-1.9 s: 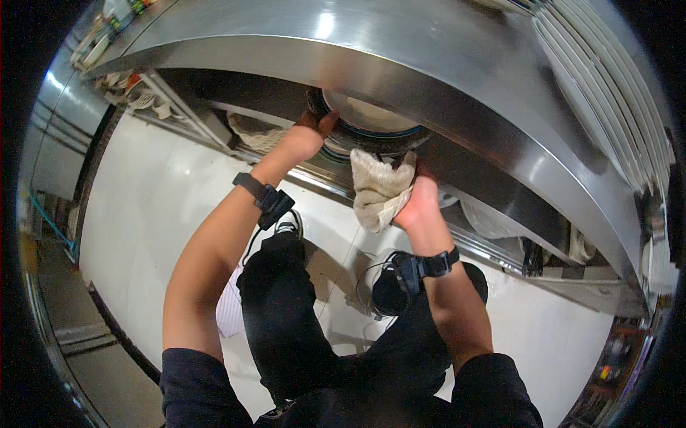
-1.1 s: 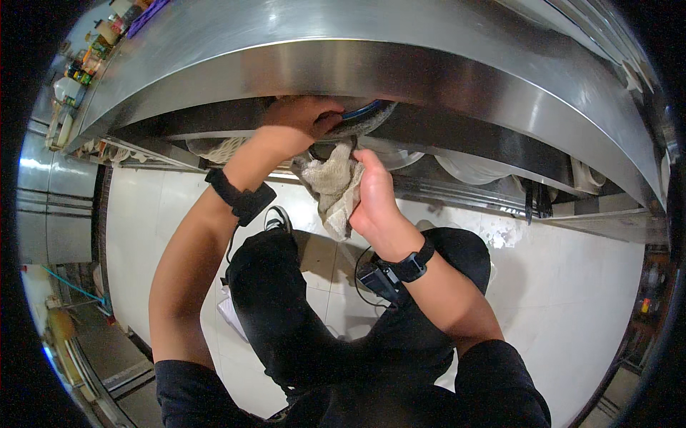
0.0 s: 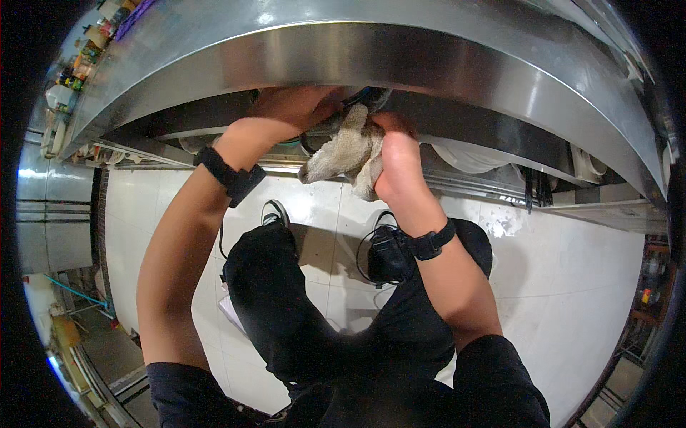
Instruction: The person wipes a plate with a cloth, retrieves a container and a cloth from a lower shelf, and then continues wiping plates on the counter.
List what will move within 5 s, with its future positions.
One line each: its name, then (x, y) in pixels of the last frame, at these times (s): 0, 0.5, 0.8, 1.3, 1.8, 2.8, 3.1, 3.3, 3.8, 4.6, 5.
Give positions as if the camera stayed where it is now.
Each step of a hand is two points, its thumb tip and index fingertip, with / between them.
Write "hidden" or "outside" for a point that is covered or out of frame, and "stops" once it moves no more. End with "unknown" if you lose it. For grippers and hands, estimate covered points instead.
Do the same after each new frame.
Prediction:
white plate with blue and pink rim: (338, 96) (342, 95) (336, 94) (327, 93) (274, 149) (221, 196) (218, 199) (205, 199) (150, 231) (108, 76) (152, 70)
beige cloth: (346, 151) (348, 152) (345, 156) (347, 163) (336, 224) (301, 255) (306, 252) (308, 254) (308, 242) hidden hidden
left hand: (337, 107)/(335, 92) (343, 76)/(338, 69) (301, 96)/(296, 88) (307, 106)/(315, 91) (252, 218)/(253, 213) (169, 219)/(170, 203) (166, 221)/(181, 213) (154, 234)/(162, 221) (144, 268)/(133, 262) (76, 148)/(80, 135) (99, 110)/(117, 113)
right hand: (376, 113)/(364, 109) (374, 114)/(368, 109) (367, 116)/(361, 111) (368, 103)/(353, 108) (320, 156)/(308, 164) (268, 210)/(264, 204) (266, 211)/(265, 210) (261, 223)/(269, 223) (263, 208)/(273, 210) (294, 215)/(295, 211) (431, 253)/(437, 252)

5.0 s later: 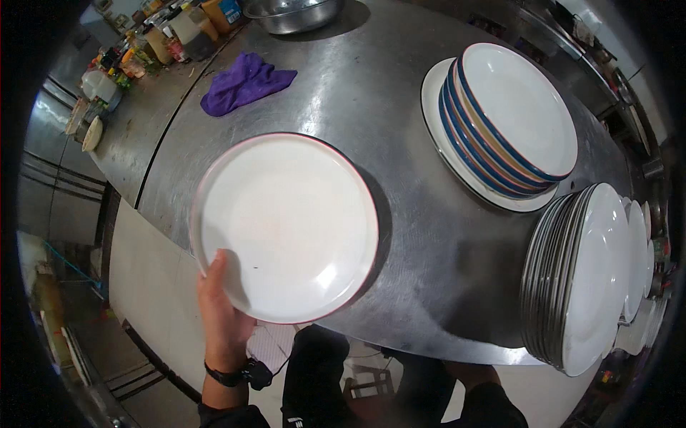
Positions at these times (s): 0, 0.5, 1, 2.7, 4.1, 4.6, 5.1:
white plate with blue and pink rim: (285, 227) (315, 234) (344, 236) (372, 251) (373, 243) stops
beige cloth: hidden hidden (433, 384) (387, 266) (395, 273) (389, 272) (392, 224)
left hand: (218, 254)/(226, 240) (246, 236)/(255, 233) (284, 247)/(286, 265) (314, 275)/(316, 267) (310, 260)/(311, 262) stops
right hand: (435, 349)/(439, 348) (427, 356)/(431, 355) (435, 384)/(442, 383) (373, 265)/(375, 253) (342, 287)/(337, 270) (341, 265)/(340, 260) (374, 222)/(372, 218)

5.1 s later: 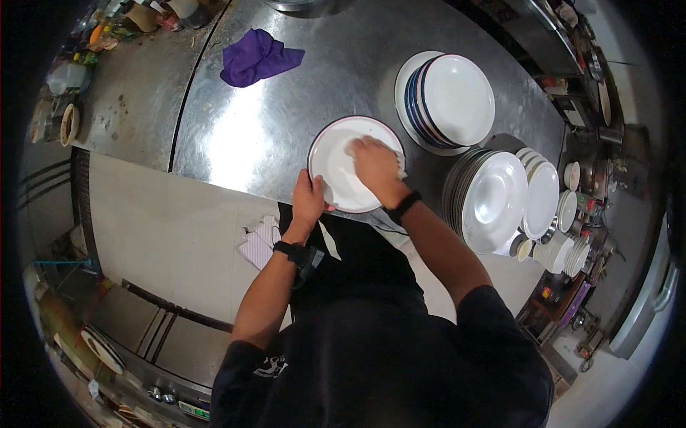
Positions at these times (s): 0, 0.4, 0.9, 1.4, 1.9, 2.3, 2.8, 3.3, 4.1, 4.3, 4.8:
white plate with blue and pink rim: (355, 164) (354, 164) (354, 163) (352, 162) (310, 146) (310, 147) (313, 150) (323, 148) (318, 144) (317, 145) (325, 138)
beige cloth: (367, 154) (380, 156) (393, 166) (380, 166) (403, 188) (376, 154) (335, 176) (349, 173) (370, 155) (339, 176) (361, 147)
left hand: (318, 175)/(317, 179) (318, 177)/(317, 177) (317, 176)/(317, 179) (315, 176)/(314, 180) (276, 173)/(276, 172) (271, 167)/(275, 163) (278, 172)/(283, 169) (290, 170)/(293, 170) (291, 174)/(297, 172) (293, 178)/(299, 174) (292, 155)/(300, 158)
right hand: (356, 153)/(354, 150) (368, 156)/(368, 154) (377, 165)/(377, 162) (366, 167)/(365, 165) (414, 173)/(408, 167) (375, 143)/(377, 132) (334, 180)/(331, 174) (349, 192)/(336, 178) (362, 175)/(349, 157) (332, 201)/(318, 183) (368, 160)/(358, 144)

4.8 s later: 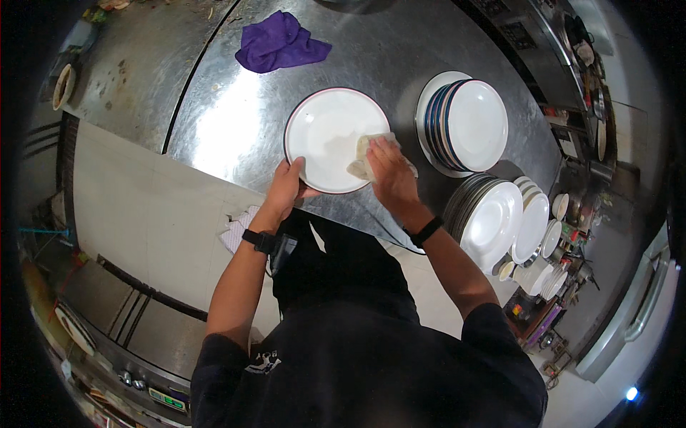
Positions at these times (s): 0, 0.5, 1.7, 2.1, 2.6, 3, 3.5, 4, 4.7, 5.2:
white plate with blue and pink rim: (337, 140) (343, 145) (332, 145) (329, 146) (331, 147) (346, 152) (340, 144) (349, 149) stops
beige cloth: (373, 156) (381, 155) (363, 184) (353, 185) (365, 173) (354, 192) (343, 188) (348, 193) (403, 141) (378, 135)
left hand: (300, 154)/(307, 158) (308, 164)/(314, 164) (314, 183)/(312, 190) (330, 202)/(333, 193) (286, 139)/(290, 153) (301, 156)/(307, 168) (302, 170)/(315, 176) (317, 181)/(336, 185) (308, 146)/(314, 153) (311, 144)/(308, 153)
right hand: (377, 171)/(370, 153) (385, 171)/(377, 151) (355, 203)/(342, 182) (350, 206)/(338, 183) (372, 194)/(364, 172) (357, 214)/(349, 190) (347, 207)/(341, 182) (350, 211)/(343, 193) (411, 159)/(409, 140) (383, 139)/(378, 129)

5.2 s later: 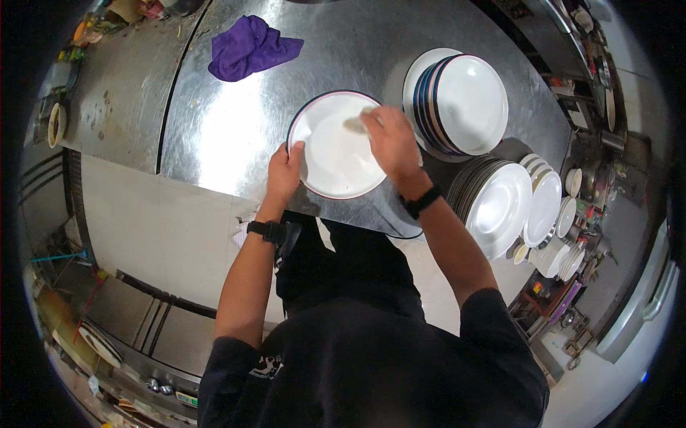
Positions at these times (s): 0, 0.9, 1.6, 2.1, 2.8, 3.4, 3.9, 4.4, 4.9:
beige cloth: (366, 125) (378, 136) (341, 191) (368, 176) (368, 181) (382, 198) (364, 205) (233, 275) (219, 285)
left hand: (299, 143)/(299, 151) (302, 138)/(301, 148) (299, 148)/(300, 154) (293, 146)/(297, 153) (295, 143)/(300, 154) (288, 175)/(275, 167) (330, 213)/(321, 206) (189, 276)/(187, 291) (210, 307)/(194, 297)
right hand: (372, 129)/(365, 119) (381, 136)/(381, 130) (345, 192)/(338, 181) (337, 179)/(333, 171) (350, 200)/(345, 196) (401, 184)/(392, 170) (398, 200)/(389, 176) (241, 250)/(229, 237) (241, 271)/(232, 260)

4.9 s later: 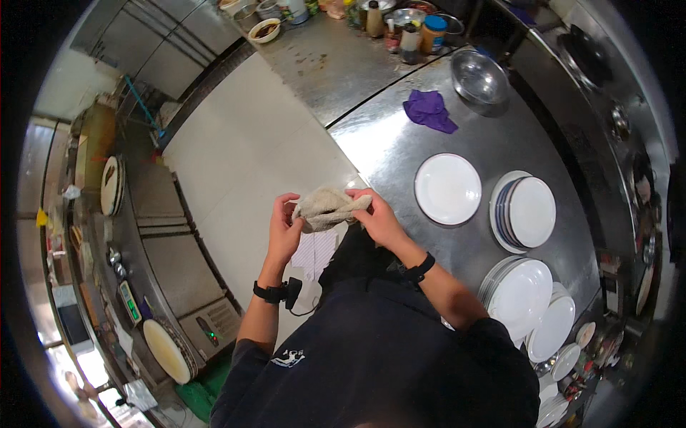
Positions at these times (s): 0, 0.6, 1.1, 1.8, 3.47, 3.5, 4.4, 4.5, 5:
white plate with blue and pink rim: (448, 188) (448, 188) (448, 188) (448, 188) (449, 189) (448, 188) (443, 196) (435, 201) (429, 206)
beige cloth: (327, 209) (400, 204) (403, 167) (405, 189) (462, 228) (461, 227) (464, 247) (460, 245) (444, 237)
left hand: (300, 218)/(300, 201) (372, 197)/(383, 186) (386, 147)/(381, 137) (362, 183)/(348, 173) (415, 206)/(418, 192) (416, 204)/(419, 190) (398, 207)/(403, 203) (393, 213)/(397, 210) (391, 212)/(400, 205)
right hand: (352, 211)/(353, 201) (422, 218)/(416, 199) (417, 181)/(420, 177) (439, 209)/(449, 209) (451, 236)/(451, 228) (453, 235)/(454, 228) (469, 247)/(470, 233) (466, 246)/(467, 230) (445, 235)/(450, 229)

